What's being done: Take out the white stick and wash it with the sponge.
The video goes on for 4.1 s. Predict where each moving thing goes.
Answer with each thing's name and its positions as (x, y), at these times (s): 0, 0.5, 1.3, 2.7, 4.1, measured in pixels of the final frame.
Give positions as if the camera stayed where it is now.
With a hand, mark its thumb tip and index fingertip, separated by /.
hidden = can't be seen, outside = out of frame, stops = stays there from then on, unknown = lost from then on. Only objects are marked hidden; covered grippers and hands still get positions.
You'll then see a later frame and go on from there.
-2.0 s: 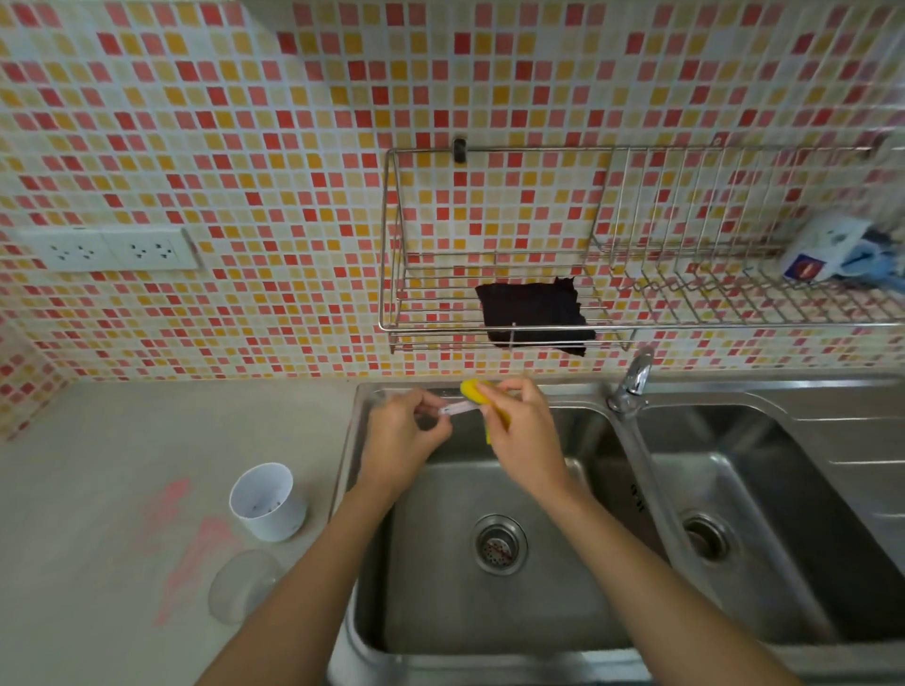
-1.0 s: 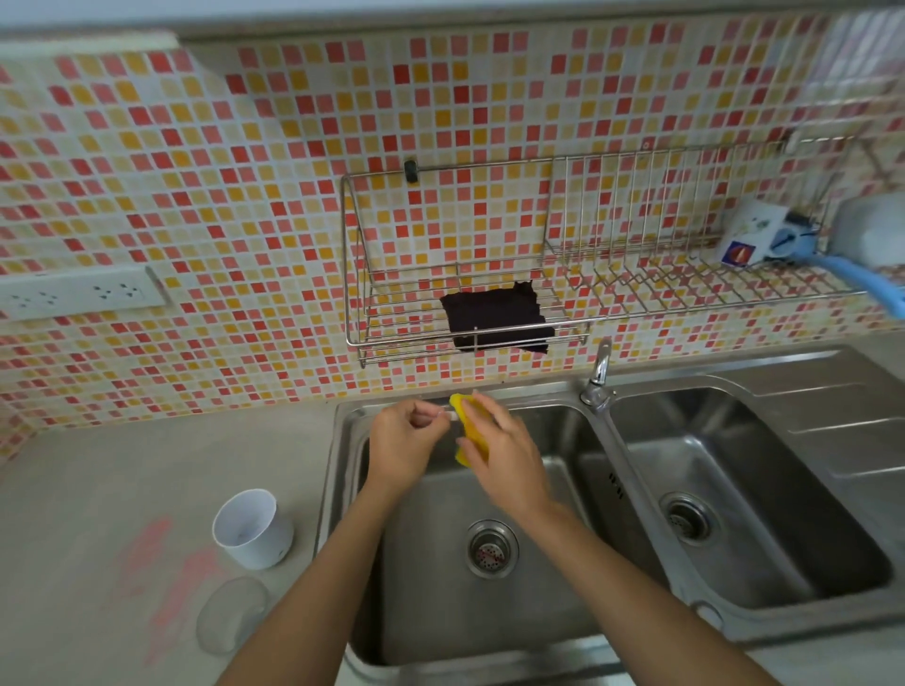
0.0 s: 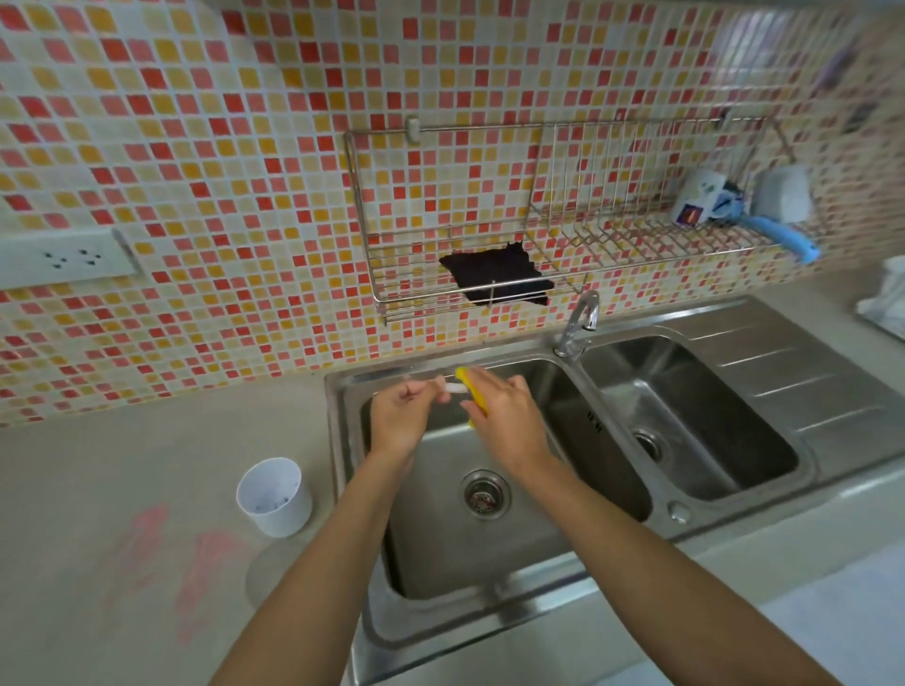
small white stick: (451, 388) (474, 382) (544, 372) (571, 368) (520, 387)
yellow and green sponge: (472, 390) (490, 374) (548, 379) (595, 354) (573, 397)
left hand: (442, 379)/(447, 389) (471, 387)/(472, 381) (534, 368)/(542, 376) (565, 368)/(565, 363) (517, 386)/(516, 376)
right hand: (465, 406)/(462, 374) (492, 386)/(481, 370) (553, 390)/(547, 371) (597, 356)/(598, 341) (567, 369)/(558, 372)

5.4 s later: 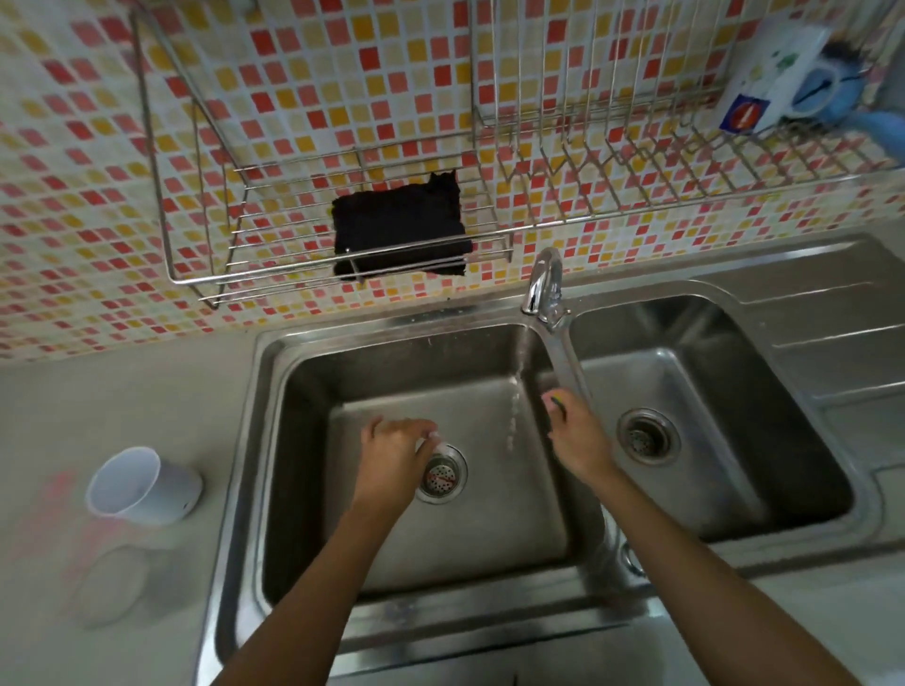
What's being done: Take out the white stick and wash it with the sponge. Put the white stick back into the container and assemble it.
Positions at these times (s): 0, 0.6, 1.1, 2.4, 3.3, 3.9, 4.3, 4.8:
small white stick: (423, 444) (325, 405) (151, 416) (108, 495) hidden hidden hidden hidden
yellow and green sponge: (553, 407) (400, 278) (286, 255) (290, 243) stops
white cup-shaped container top: (144, 488) (144, 488) (144, 488) (155, 486) (160, 492) (145, 533) (97, 542) (114, 534)
clear container base: (124, 586) (124, 586) (124, 586) (124, 586) (124, 586) (132, 547) (122, 569) (121, 569)
left hand: (435, 434)/(435, 430) (312, 397)/(310, 389) (122, 407)/(118, 398) (92, 478)/(99, 469) (16, 617)/(38, 537) (149, 577)/(122, 527) (153, 570)/(128, 525) (135, 561)/(111, 513)
right hand: (548, 401)/(538, 405) (392, 277)/(395, 263) (254, 217)/(282, 231) (138, 527)/(145, 461) (142, 536)/(170, 461) (141, 566)/(132, 486) (63, 577)/(66, 499) (122, 502)/(123, 486)

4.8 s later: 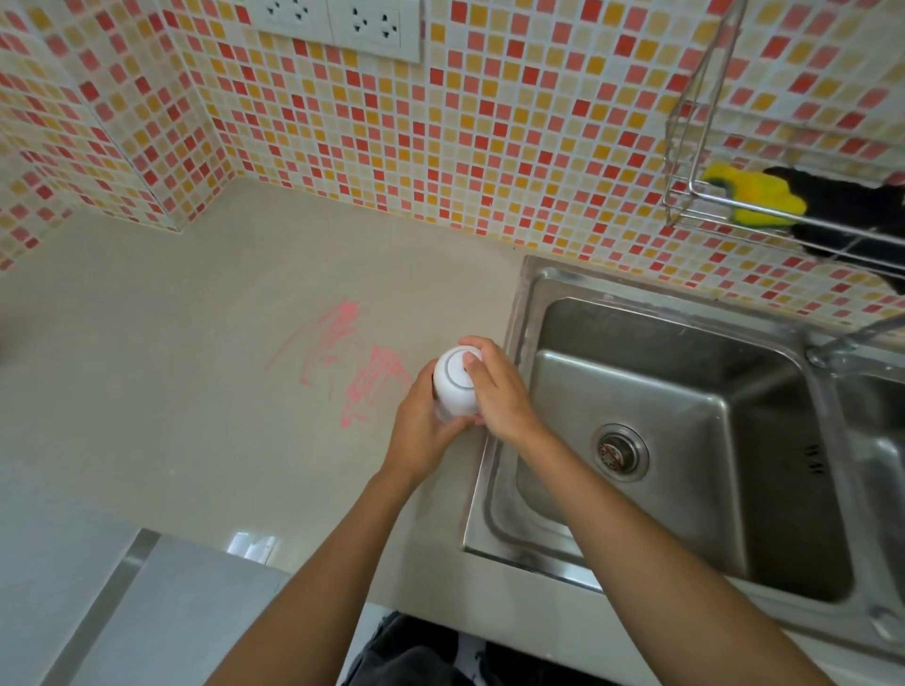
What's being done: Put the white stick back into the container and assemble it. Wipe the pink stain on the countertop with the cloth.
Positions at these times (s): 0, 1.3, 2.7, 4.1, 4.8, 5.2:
white cup-shaped container top: (458, 380) (472, 383) (472, 383) (314, 313) (218, 298) (199, 259)
clear container base: (450, 412) hidden hidden (344, 344) (256, 336) (239, 299)
black cloth: (846, 219) (846, 219) outside (467, 385) (393, 323) (323, 393)
left hand: (484, 412)/(454, 362) (813, 290)/(802, 202) (801, 286)/(781, 185) (356, 345)/(294, 288) (261, 323)/(193, 276) (245, 282)/(173, 240)
right hand: (470, 357)/(461, 343) (845, 295)/outside outside (442, 399)/(439, 376) (347, 328)/(370, 296) (266, 412)/(275, 369)

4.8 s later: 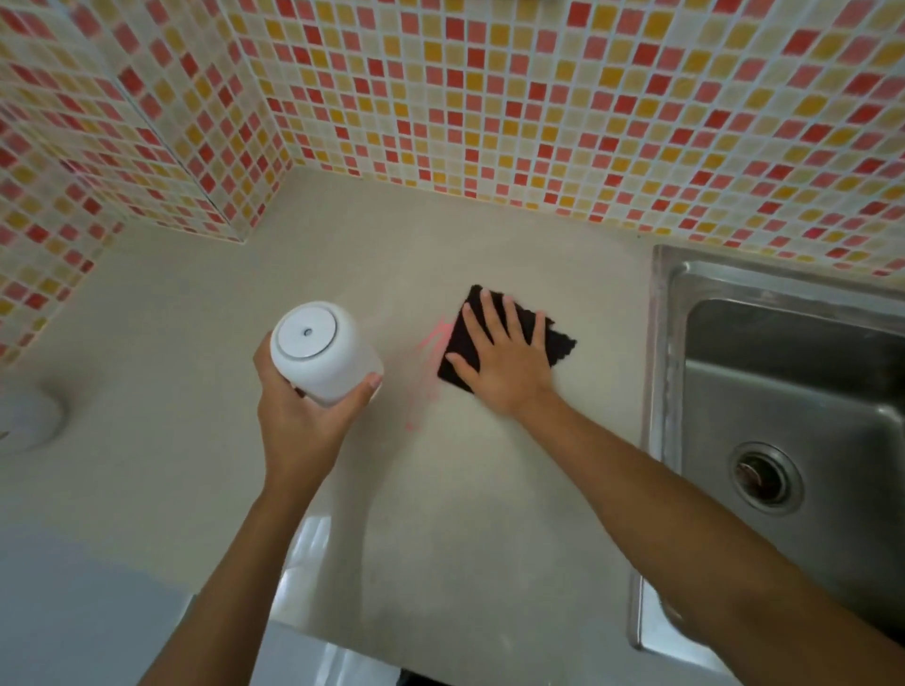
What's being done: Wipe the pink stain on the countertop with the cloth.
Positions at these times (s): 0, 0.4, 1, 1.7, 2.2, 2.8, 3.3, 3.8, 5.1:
white cup-shaped container top: (321, 349) (293, 300) (294, 293) (334, 306) (335, 315) (408, 330) (449, 309) (488, 365) (499, 379)
clear container base: (359, 382) (334, 337) (327, 329) (358, 347) (362, 353) (423, 369) hidden hidden (496, 413)
black cloth: (501, 341) (432, 436) (424, 425) (481, 422) (523, 416) (586, 300) (564, 482) (599, 396) (612, 506)
left hand: (377, 380)/(287, 322) (352, 327)/(259, 277) (349, 321)/(256, 266) (387, 337)/(302, 277) (389, 344)/(302, 290) (454, 363)/(379, 301) (491, 345)/(423, 282) (527, 404)/(465, 334) (567, 461)/(559, 466)
right hand: (454, 356)/(474, 311) (376, 471)/(377, 413) (369, 459)/(378, 401) (428, 462)/(428, 403) (466, 434)/(486, 382) (535, 305)/(552, 272) (501, 518)/(505, 450) (542, 408)/(562, 362) (635, 446)/(625, 432)

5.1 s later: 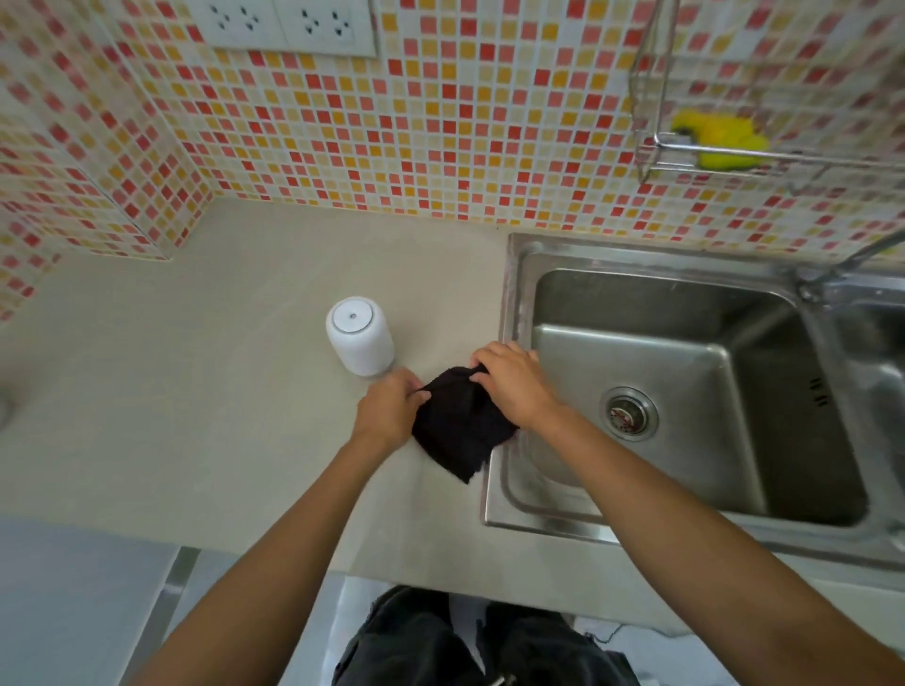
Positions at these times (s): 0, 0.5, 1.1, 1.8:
black cloth: (461, 420) (621, 287) outside (815, 146)
left hand: (424, 390)/(419, 394) (580, 252)/(579, 248) outside/(901, 5) (823, 151)/(796, 123)
right hand: (472, 371)/(469, 364) (673, 257)/(663, 247) outside (832, 136)/(823, 99)

